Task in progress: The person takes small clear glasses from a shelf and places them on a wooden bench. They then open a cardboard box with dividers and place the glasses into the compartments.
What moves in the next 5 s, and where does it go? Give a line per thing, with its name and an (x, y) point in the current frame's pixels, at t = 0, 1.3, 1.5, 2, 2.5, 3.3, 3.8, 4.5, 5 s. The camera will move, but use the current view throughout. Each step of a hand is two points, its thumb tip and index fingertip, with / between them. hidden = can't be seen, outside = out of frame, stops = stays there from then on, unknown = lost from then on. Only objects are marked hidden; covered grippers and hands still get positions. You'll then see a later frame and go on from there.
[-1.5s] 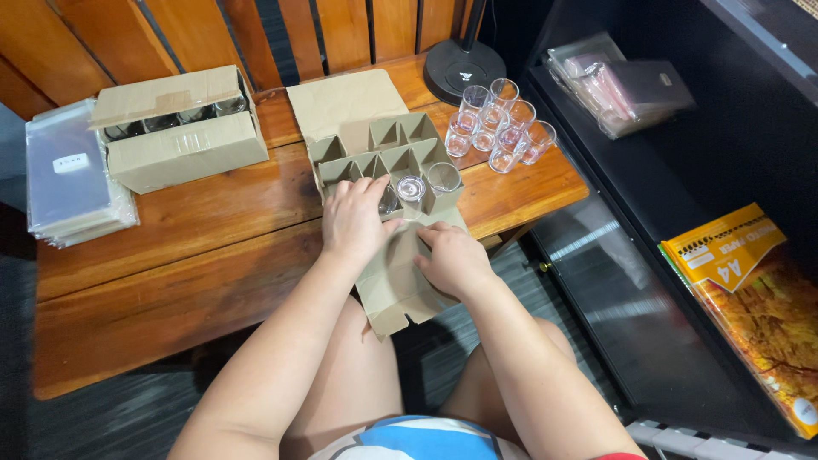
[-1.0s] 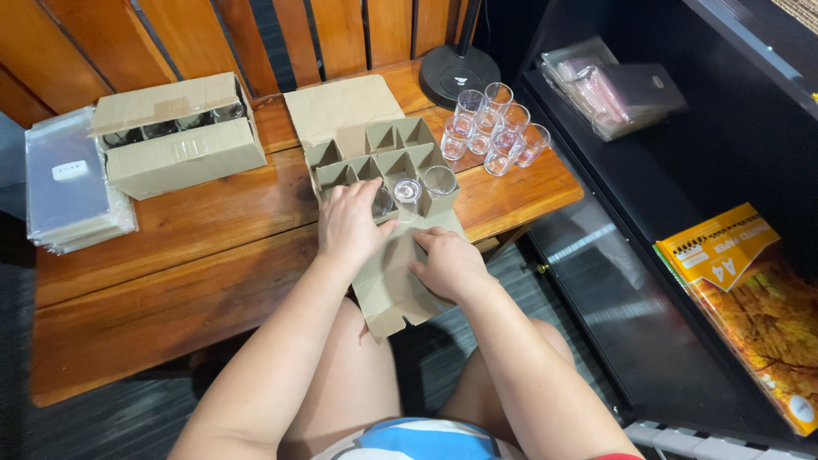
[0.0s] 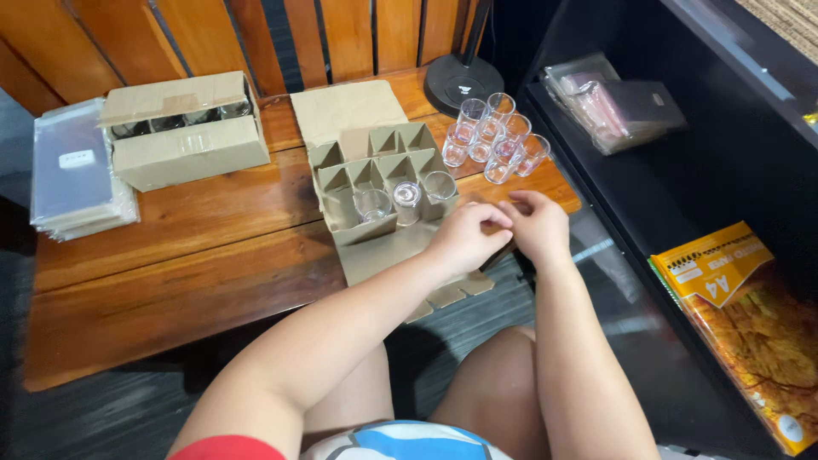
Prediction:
small clear glass: (504, 161) (507, 163) (506, 170) (457, 171) (353, 199) (338, 213) (335, 221) stops
left hand: (510, 234)/(509, 224) (499, 191)/(489, 156) (501, 190)/(490, 162) (435, 197)/(435, 159) (324, 208)/(328, 197) (319, 221)/(319, 203) (322, 220)/(323, 212) (338, 143)/(335, 129) (367, 142)/(376, 133)
right hand: (500, 206)/(509, 197) (491, 184)/(518, 170) (491, 189)/(519, 176) (451, 186)/(481, 155) (357, 205)/(359, 170) (347, 213)/(336, 183) (343, 224)/(320, 207) (348, 246)/(343, 213) (377, 230)/(402, 190)

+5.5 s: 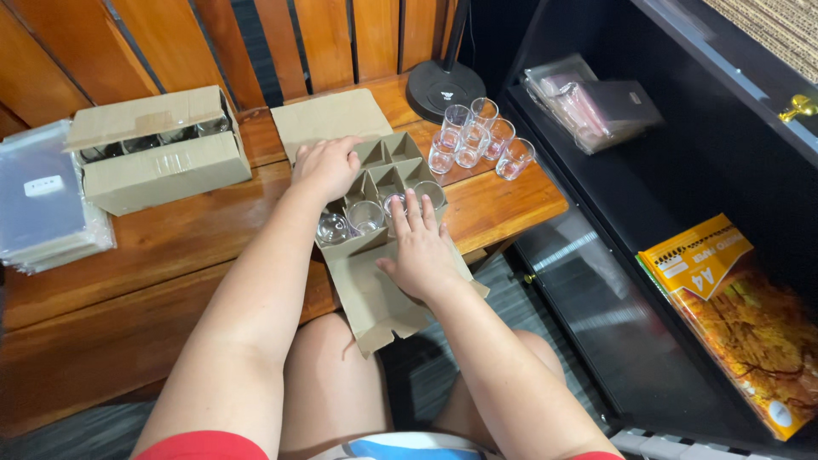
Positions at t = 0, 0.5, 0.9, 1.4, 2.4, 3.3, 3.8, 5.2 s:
left hand: (353, 152)/(362, 143) (349, 149)/(359, 144) (369, 162)/(374, 152) (341, 233)/(348, 223) (360, 220)/(334, 189) (360, 206)/(356, 184) (379, 199)/(365, 194) (371, 189)/(367, 203)
right hand: (379, 264)/(397, 201) (381, 262)/(396, 202) (447, 280)/(454, 247) (465, 272)/(469, 261) (413, 185)/(416, 167) (386, 188)/(384, 184) (377, 183)/(384, 189) (381, 184)/(387, 191)

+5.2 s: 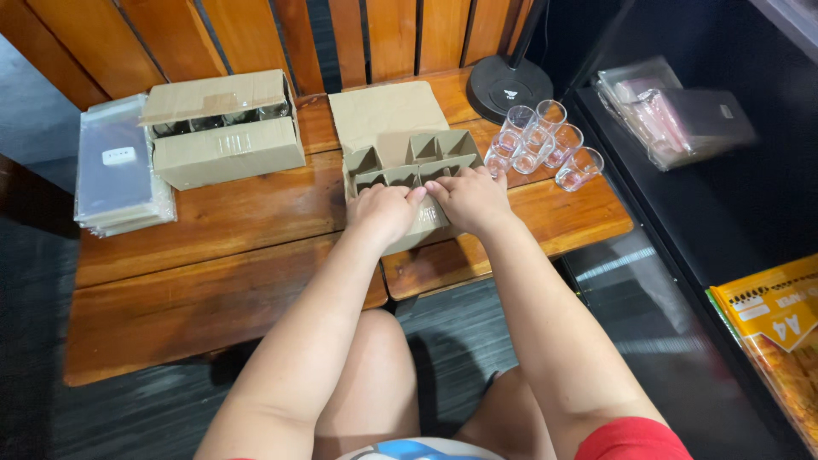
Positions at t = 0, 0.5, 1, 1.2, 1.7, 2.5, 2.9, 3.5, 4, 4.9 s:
left hand: (420, 185)/(413, 199) (414, 198)/(415, 198) (423, 204)/(418, 205) (423, 204)/(418, 205) (424, 198)/(416, 201) (406, 199)/(404, 196) (423, 205)/(428, 200) (418, 208)/(413, 200) (386, 192)/(388, 181) (414, 202)/(391, 169)
right hand: (430, 181)/(434, 189) (421, 184)/(429, 188) (423, 180)/(427, 186) (422, 179)/(426, 185) (421, 174)/(426, 177) (445, 183)/(447, 191) (453, 179)/(457, 175) (425, 187)/(435, 189) (427, 186)/(435, 188) (436, 187)/(451, 161)

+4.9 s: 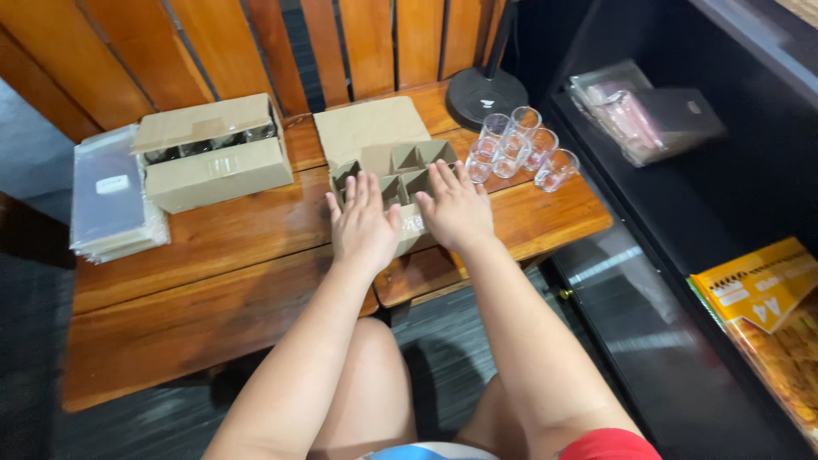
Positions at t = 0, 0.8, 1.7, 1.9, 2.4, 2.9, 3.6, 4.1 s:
small clear glass: (556, 170) (556, 170) (556, 170) (556, 170) (555, 177) (558, 181) (555, 184) (488, 172)
left hand: (397, 209)/(374, 179) (389, 205)/(377, 178) (526, 216)/(532, 207) (533, 202)/(531, 182) (533, 206)/(537, 174) (538, 211)/(541, 174) (537, 229)/(536, 184) (468, 217)/(460, 179)
right hand: (418, 194)/(432, 168) (459, 197)/(461, 177) (554, 196)/(574, 184) (542, 192)/(568, 177) (534, 194)/(565, 172) (534, 194)/(564, 178) (538, 201)/(571, 178) (486, 191)/(507, 161)

